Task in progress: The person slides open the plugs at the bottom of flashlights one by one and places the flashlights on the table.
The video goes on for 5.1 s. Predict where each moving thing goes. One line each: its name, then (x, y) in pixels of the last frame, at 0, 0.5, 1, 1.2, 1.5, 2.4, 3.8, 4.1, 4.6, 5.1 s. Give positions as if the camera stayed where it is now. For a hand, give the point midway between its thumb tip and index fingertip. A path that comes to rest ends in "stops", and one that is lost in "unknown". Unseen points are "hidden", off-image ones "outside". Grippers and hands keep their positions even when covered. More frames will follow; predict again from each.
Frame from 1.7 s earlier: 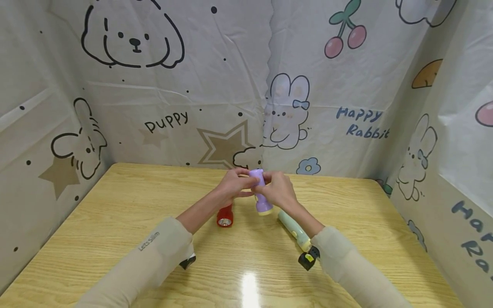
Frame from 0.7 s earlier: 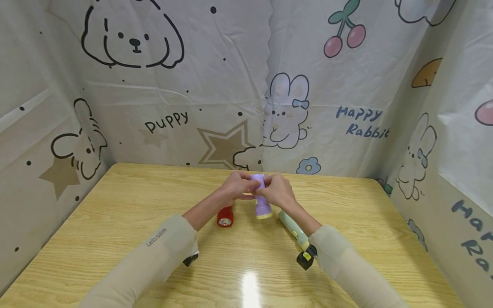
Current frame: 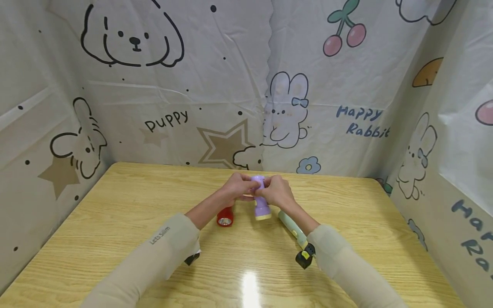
left hand: (254, 184) (253, 185) (253, 187) (253, 188) (252, 190) (253, 192) stops

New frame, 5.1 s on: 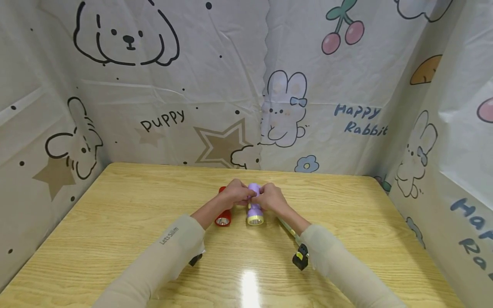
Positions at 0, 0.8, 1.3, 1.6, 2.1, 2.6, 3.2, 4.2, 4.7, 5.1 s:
right hand: (250, 200) (250, 199) (250, 200) (250, 200) (250, 200) (251, 199) (250, 200) (264, 191) (273, 194) (277, 201)

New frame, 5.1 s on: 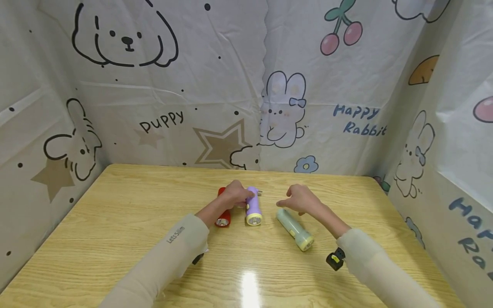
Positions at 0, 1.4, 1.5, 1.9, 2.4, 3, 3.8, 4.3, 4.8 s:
pale green flashlight with yellow rim: (293, 228) (293, 229) (293, 228) (293, 229) (294, 226) (293, 217) (291, 209) (291, 206) (289, 201)
left hand: (245, 194) (244, 194) (244, 194) (244, 194) (244, 194) (244, 195) (245, 195) (244, 192) (244, 180)
right hand: (276, 201) (279, 222) (279, 222) (281, 223) (283, 220) (281, 211) (279, 200) (280, 195) (279, 191)

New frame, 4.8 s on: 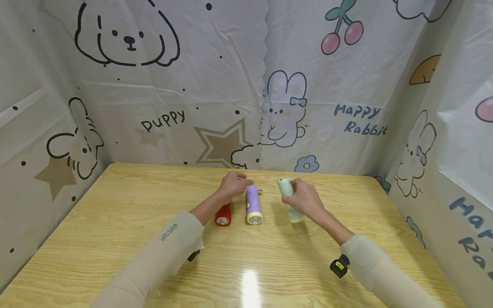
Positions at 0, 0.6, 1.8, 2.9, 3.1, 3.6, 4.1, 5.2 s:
pale green flashlight with yellow rim: (290, 200) (287, 196) (285, 186) (285, 182) stops
left hand: (245, 179) (253, 173) (276, 175) (277, 169) (277, 169) (277, 169) (277, 166) (275, 165)
right hand: (280, 191) (277, 186) (275, 179) stops

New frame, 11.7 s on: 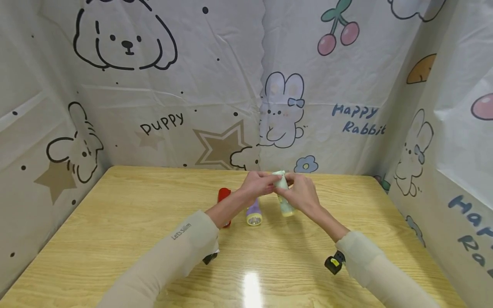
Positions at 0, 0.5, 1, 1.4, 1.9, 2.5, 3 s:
left hand: (273, 177) (274, 179) (273, 182) (273, 183) (273, 187) stops
right hand: (271, 185) (272, 187) (272, 189) (273, 190) (274, 192) (276, 194) (278, 194)

